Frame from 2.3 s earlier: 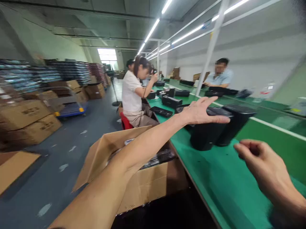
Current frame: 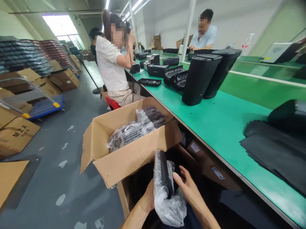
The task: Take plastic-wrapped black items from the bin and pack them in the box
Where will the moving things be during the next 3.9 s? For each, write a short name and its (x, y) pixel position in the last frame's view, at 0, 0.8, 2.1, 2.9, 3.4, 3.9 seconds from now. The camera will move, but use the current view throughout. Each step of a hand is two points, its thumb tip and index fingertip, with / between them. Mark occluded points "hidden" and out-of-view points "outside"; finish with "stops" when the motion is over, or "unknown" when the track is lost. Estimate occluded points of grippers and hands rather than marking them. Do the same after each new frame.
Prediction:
plastic-wrapped black part: (165, 188) (157, 179) (169, 171) hidden hidden hidden
plastic-wrapped black part: hidden hidden hidden (121, 136) (133, 149) (154, 172)
left hand: (164, 176)/(164, 186) (153, 165)/(155, 169) (156, 167)/(157, 169) (130, 123)/(129, 122) unknown
right hand: (176, 174)/(176, 173) (176, 161)/(174, 161) (166, 151)/(169, 159) unknown

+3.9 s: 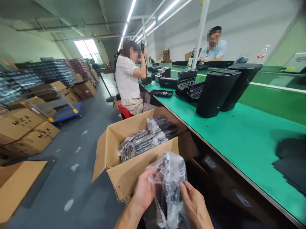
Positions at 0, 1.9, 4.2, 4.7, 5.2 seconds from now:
plastic-wrapped black part: (168, 188) (184, 227) (176, 211) (174, 205) (172, 200)
left hand: (154, 172)/(161, 169) (158, 215)/(168, 205) unknown
right hand: (177, 182)/(176, 190) (200, 203)/(203, 211) (183, 196)/(183, 207) unknown

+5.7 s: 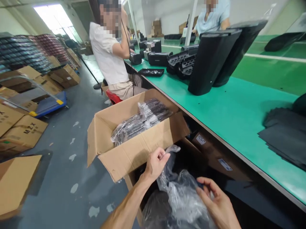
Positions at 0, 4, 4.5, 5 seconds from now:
plastic-wrapped black part: (168, 175) hidden (159, 175) (169, 168)
crumpled clear plastic wrap: (184, 205) hidden (169, 207) (164, 196)

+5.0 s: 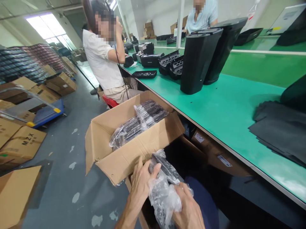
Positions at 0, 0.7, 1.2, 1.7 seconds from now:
plastic-wrapped black part: (166, 169) (170, 170) (167, 181) (167, 181)
crumpled clear plastic wrap: (164, 198) (165, 208) (175, 219) (173, 218)
small clear plastic bag: hidden (174, 167) (191, 158) (182, 151)
left hand: (155, 165)/(151, 164) (180, 153)/(177, 157) (189, 140)/(182, 142) (182, 126)/(177, 129)
right hand: (173, 202)/(168, 194) (175, 213)/(170, 197) outside outside

